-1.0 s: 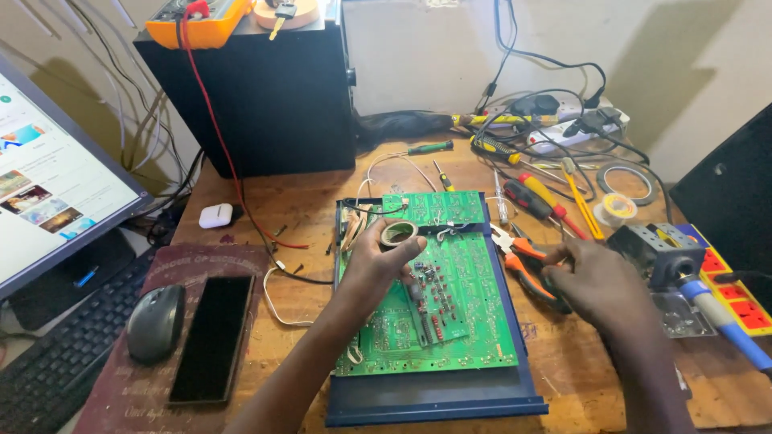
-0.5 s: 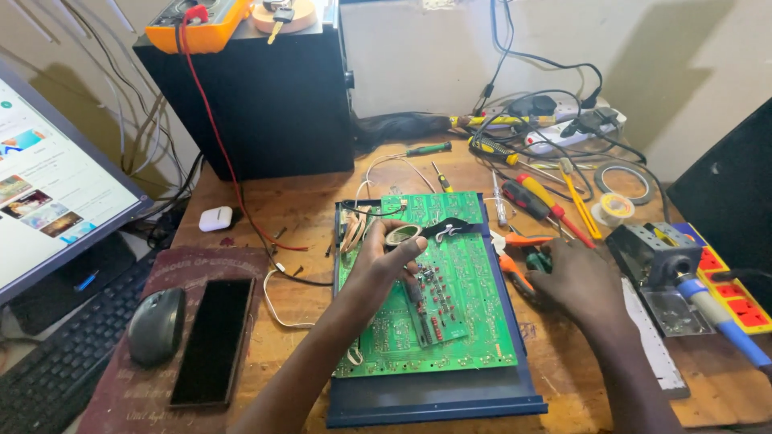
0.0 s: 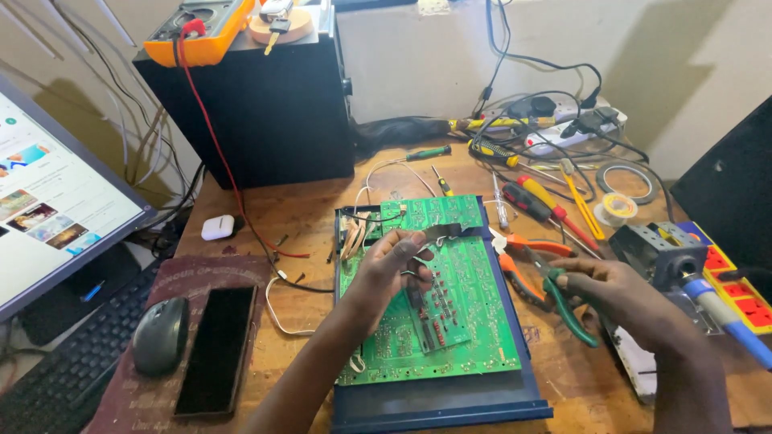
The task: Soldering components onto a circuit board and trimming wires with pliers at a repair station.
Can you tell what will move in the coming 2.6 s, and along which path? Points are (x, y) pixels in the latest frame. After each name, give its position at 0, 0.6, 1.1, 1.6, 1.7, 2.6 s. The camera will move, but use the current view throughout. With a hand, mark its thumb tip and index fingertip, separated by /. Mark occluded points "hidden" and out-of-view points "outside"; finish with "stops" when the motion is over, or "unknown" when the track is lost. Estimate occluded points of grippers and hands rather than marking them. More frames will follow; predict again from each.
roll of black electrical tape: (408, 246) (392, 234) (394, 242) (401, 246) (400, 245) (393, 245)
green-handled needle-nose pliers: (556, 287) (458, 284) (447, 268) (446, 263) (445, 262) (439, 258)
left hand: (420, 238)/(426, 246) (397, 239)/(401, 228) (410, 254)/(403, 242) (415, 255)/(408, 247) (412, 254)/(406, 248) (408, 254)/(404, 238)
right hand: (558, 276)/(543, 272) (455, 311)/(432, 275) (438, 292)/(420, 271) (438, 285)/(423, 247) (436, 283)/(421, 249) (418, 279)/(418, 284)

